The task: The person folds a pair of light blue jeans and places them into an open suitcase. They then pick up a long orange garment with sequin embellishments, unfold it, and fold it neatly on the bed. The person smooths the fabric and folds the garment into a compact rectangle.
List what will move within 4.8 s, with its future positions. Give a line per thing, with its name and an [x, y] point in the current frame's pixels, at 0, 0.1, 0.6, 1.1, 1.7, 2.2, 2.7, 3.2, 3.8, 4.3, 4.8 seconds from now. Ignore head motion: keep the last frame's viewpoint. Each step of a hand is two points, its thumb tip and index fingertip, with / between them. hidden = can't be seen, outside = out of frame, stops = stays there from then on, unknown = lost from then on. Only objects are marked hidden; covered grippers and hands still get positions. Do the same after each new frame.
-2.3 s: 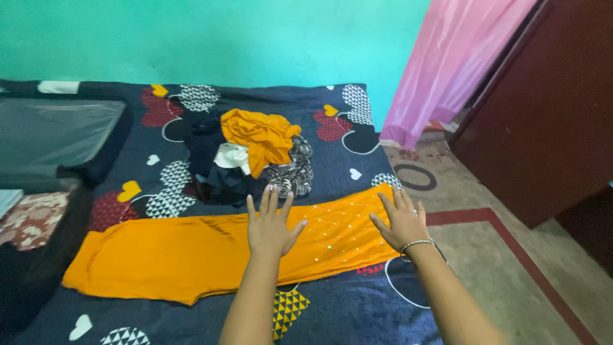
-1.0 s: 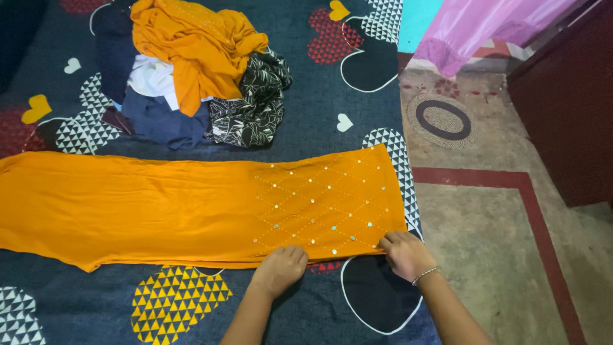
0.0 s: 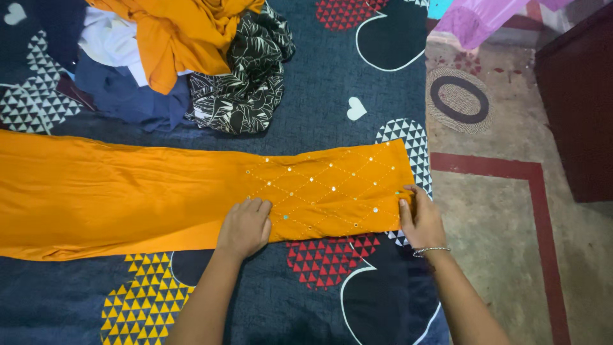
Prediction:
orange sequined trousers: [168, 197] [168, 198] [161, 203] [157, 197] [157, 197] [157, 197] [157, 197] [143, 196] [129, 194] [133, 194] [136, 191]
left hand: [267, 221]/[265, 211] [271, 215]/[265, 211] [302, 241]/[303, 222] [238, 252]/[234, 219] [216, 259]/[208, 223] [197, 254]/[187, 221] [145, 259]/[143, 236] [2, 231]/[11, 224] [53, 236]/[51, 228] outside outside
right hand: [404, 201]/[410, 188] [402, 199]/[407, 186] [314, 234]/[311, 218] [359, 219]/[379, 186] [346, 212]/[374, 183] [199, 233]/[200, 205] [195, 230]/[187, 207] [172, 233]/[177, 224] [99, 260]/[98, 228] [122, 246]/[132, 208] [122, 224]/[132, 215]

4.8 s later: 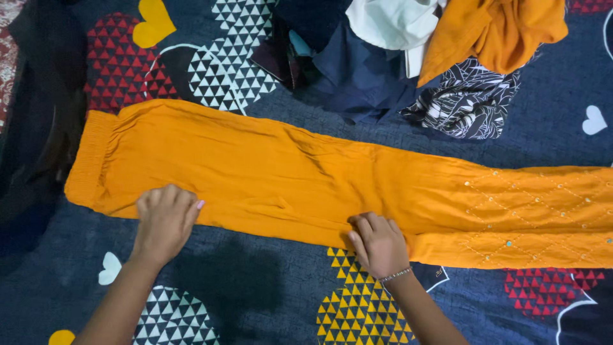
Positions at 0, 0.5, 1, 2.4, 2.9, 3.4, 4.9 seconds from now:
orange sequined trousers: [362, 196] [370, 200] [365, 205] [413, 216] [421, 222] [364, 203] [295, 178]
left hand: [199, 205]/[192, 202] [239, 204]/[234, 200] [348, 271]/[351, 234] [559, 260]/[545, 226] [537, 229]/[515, 212] [475, 210]/[460, 198] [405, 187]/[390, 153]
right hand: [351, 234]/[353, 222] [351, 228]/[357, 212] [408, 273]/[417, 232] outside [544, 243]/[564, 209] [499, 272]/[527, 234] [430, 201]/[464, 164]

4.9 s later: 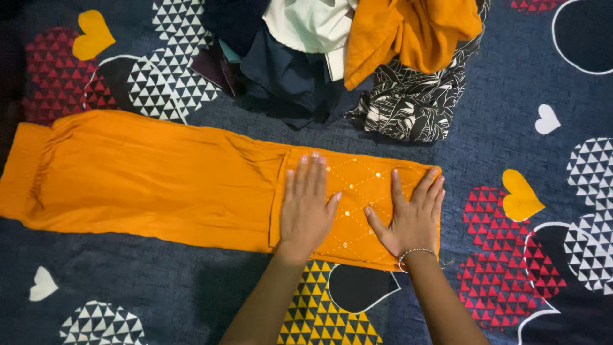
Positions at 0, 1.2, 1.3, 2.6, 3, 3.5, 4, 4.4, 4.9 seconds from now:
orange sequined trousers: [230, 190] [230, 190] [226, 187] [136, 187] [156, 185] [136, 185] [169, 189] [178, 198] [233, 210]
left hand: [339, 195]/[321, 160] [342, 195]/[301, 151] [341, 196]/[301, 152] [134, 174]/[148, 170] [167, 182]/[164, 176] [175, 176]/[148, 136] [175, 174]/[156, 140] [198, 180]/[182, 147] [247, 196]/[254, 173]
right hand: [368, 208]/[400, 169] [410, 205]/[437, 197] [412, 216]/[433, 200] [161, 178]/[181, 147] [203, 202]/[233, 163] [253, 180]/[305, 160] [272, 199]/[281, 193] [299, 194]/[298, 180] [288, 196]/[290, 168]

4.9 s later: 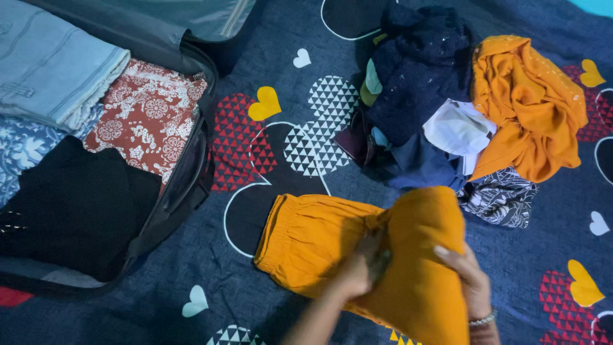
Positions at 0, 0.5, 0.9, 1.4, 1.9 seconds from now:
orange sequined trousers: [369, 259] [309, 246] [312, 240] stops
left hand: [384, 248]/[377, 229] [267, 217]/[281, 217] [258, 217]/[253, 192] [307, 231]/[284, 182] [306, 231]/[284, 180]
right hand: [444, 253]/[434, 231] [289, 247]/[308, 214] [311, 257]/[340, 222] [313, 235]/[340, 205] [311, 236]/[339, 204]

